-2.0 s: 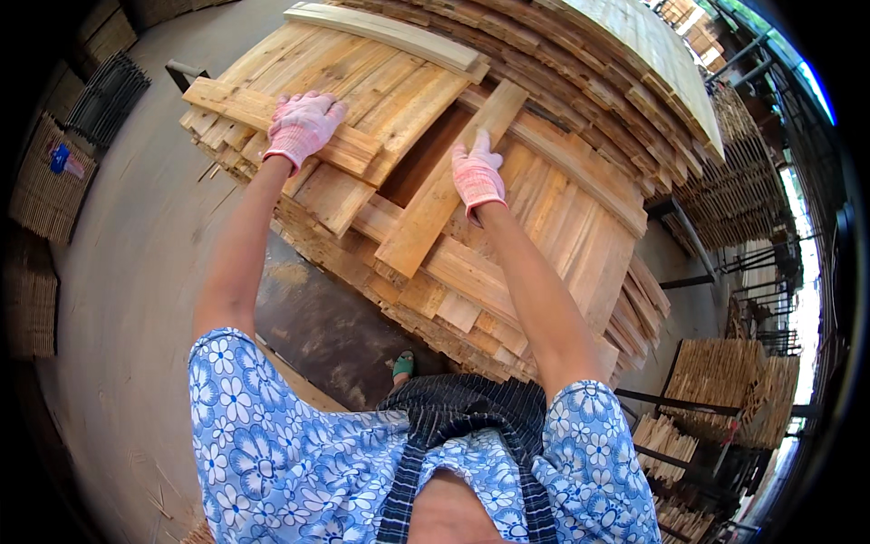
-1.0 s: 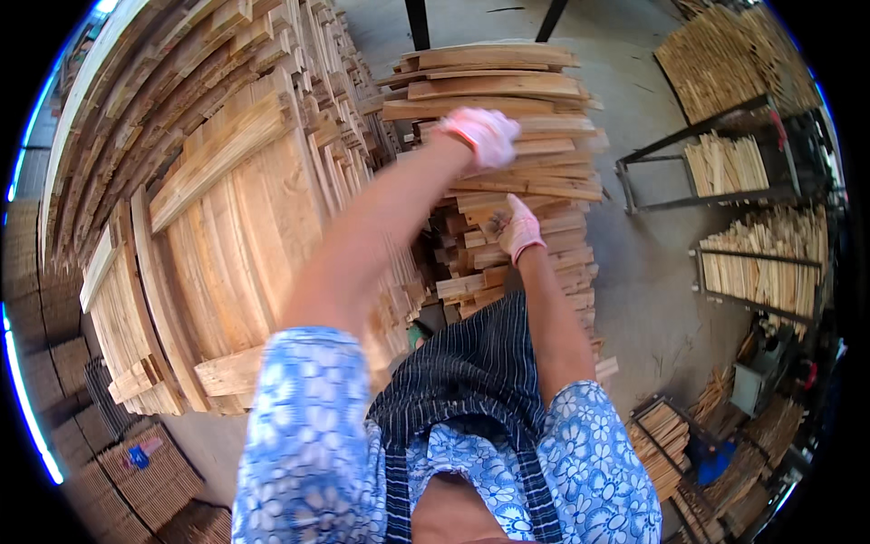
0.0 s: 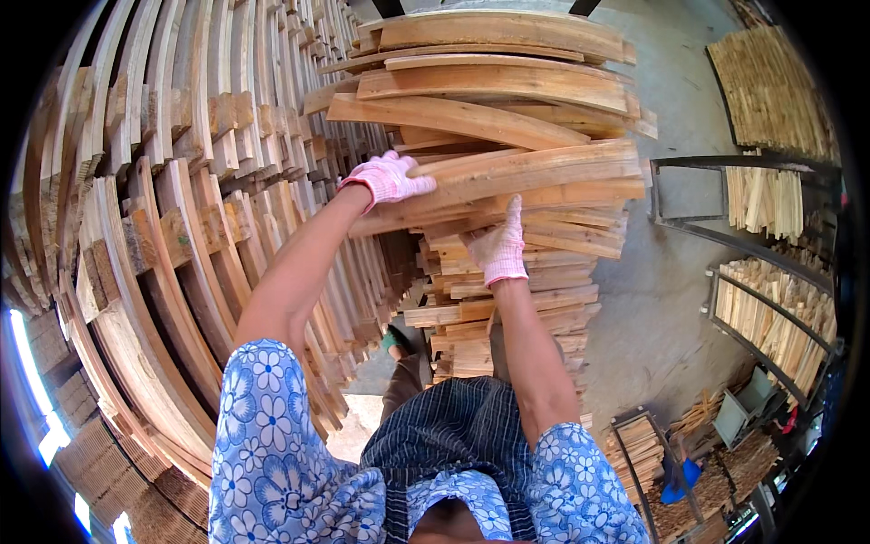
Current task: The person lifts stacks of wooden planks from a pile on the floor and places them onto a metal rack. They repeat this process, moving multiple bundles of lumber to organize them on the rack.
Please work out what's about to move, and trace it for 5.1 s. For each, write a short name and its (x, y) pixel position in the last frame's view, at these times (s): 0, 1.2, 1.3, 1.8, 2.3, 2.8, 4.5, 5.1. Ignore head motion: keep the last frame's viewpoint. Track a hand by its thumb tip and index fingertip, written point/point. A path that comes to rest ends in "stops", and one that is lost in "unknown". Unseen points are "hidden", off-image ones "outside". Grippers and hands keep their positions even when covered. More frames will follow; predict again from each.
bundle of wooden planks: (496, 188) (578, 360) (563, 439) (547, 468) outside outside (145, 428) (165, 409)
left hand: (434, 188)/(409, 160) (607, 279)/(557, 200) (615, 308)/(570, 232) (591, 381)/(564, 306) (578, 518)/(596, 382) (302, 491)/(227, 293) (153, 315)/(127, 285) (167, 311)/(150, 245)
right hand: (518, 195)/(491, 201) (631, 281)/(586, 244) (621, 298)/(574, 260) (604, 321)/(564, 284) (649, 429)/(623, 357) (335, 540)/(318, 415) (172, 219)/(162, 126) (238, 187)/(260, 76)

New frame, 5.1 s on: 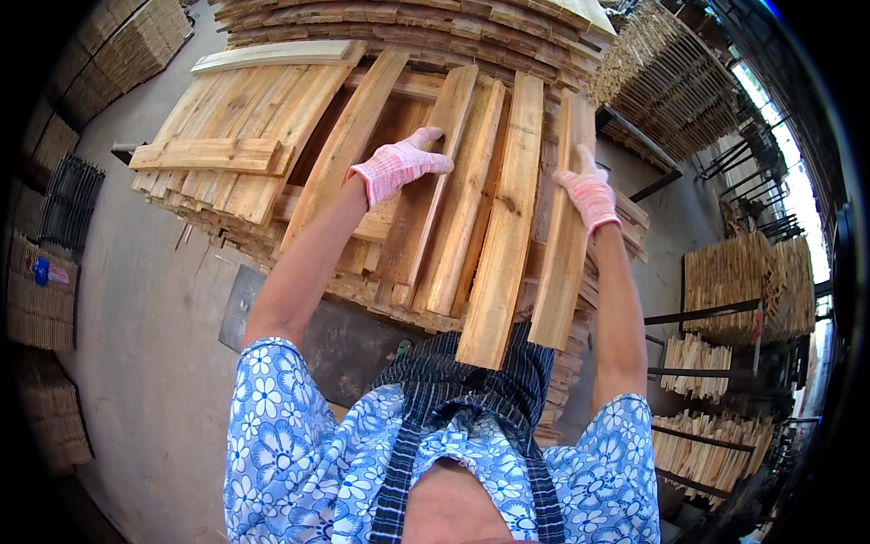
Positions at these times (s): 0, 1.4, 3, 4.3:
single wooden plank: (340, 147) (340, 147) (237, 131) (308, 117)
bundle of wooden planks: (483, 201) (466, 209) (425, 203) (425, 203)
left hand: (452, 172)/(434, 132) (473, 172)/(463, 139) (255, 161)/(246, 136) (367, 183)/(397, 144)
right hand: (553, 172)/(576, 149) (548, 180)/(566, 171) (349, 57)/(349, 24) (635, 240)/(639, 220)

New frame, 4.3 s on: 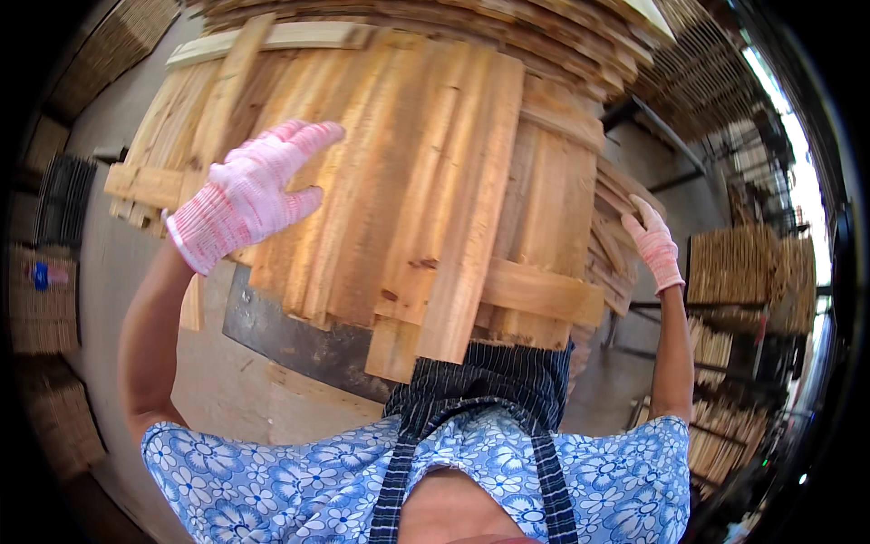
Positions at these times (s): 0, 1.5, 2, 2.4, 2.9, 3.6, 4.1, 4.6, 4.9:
bundle of wooden planks: hidden (528, 145) (530, 148) (532, 159) (548, 213) (544, 258) (610, 246) (603, 168) (360, 197)
left hand: (300, 195)/(331, 136) (496, 82)/(476, 80) (513, 104)/(484, 95) (527, 135)/(498, 123) (546, 207)/(510, 194) (568, 248)/(553, 264) (648, 258)/(612, 251) (620, 248)/(515, 176) (260, 233)/(322, 196)
right hand: (622, 216)/(628, 192) (525, 150)/(525, 176) (556, 164)/(531, 167) (534, 162)/(531, 189) (555, 234)/(545, 237) (567, 280)/(551, 272) (641, 290)/(621, 272) (679, 268)/(641, 191) (436, 222)/(415, 129)

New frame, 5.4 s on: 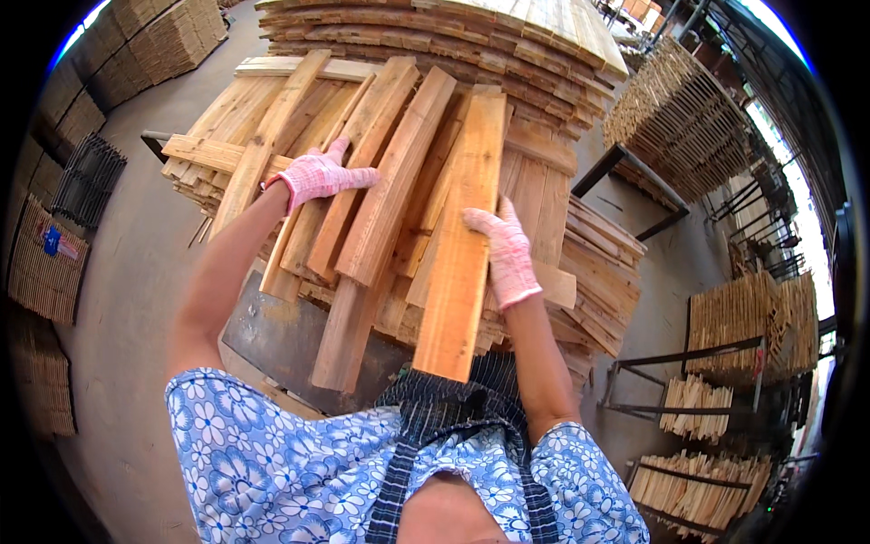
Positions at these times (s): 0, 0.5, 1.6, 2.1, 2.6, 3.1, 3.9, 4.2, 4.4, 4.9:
bundle of wooden planks: (401, 197) (415, 210) (412, 200) (406, 202) (433, 207) (411, 222) (394, 212) (418, 204) (429, 207) (437, 214)
left hand: (381, 178)/(339, 140) (373, 177)/(339, 136) (386, 185)/(362, 139) (383, 184)/(356, 140) (417, 209)/(391, 157) (373, 177)/(346, 133) (350, 163)/(340, 141) (383, 195)/(359, 155) (369, 191)/(351, 163) (310, 154)/(308, 128)
right hand: (467, 214)/(484, 188) (508, 207)/(552, 171) (467, 152)/(506, 119) (461, 150)/(481, 135) (531, 186)/(546, 181) (422, 186)/(456, 161) (397, 151)/(439, 119) (466, 136)/(471, 121) (554, 164)/(563, 137) (572, 191)/(587, 175)

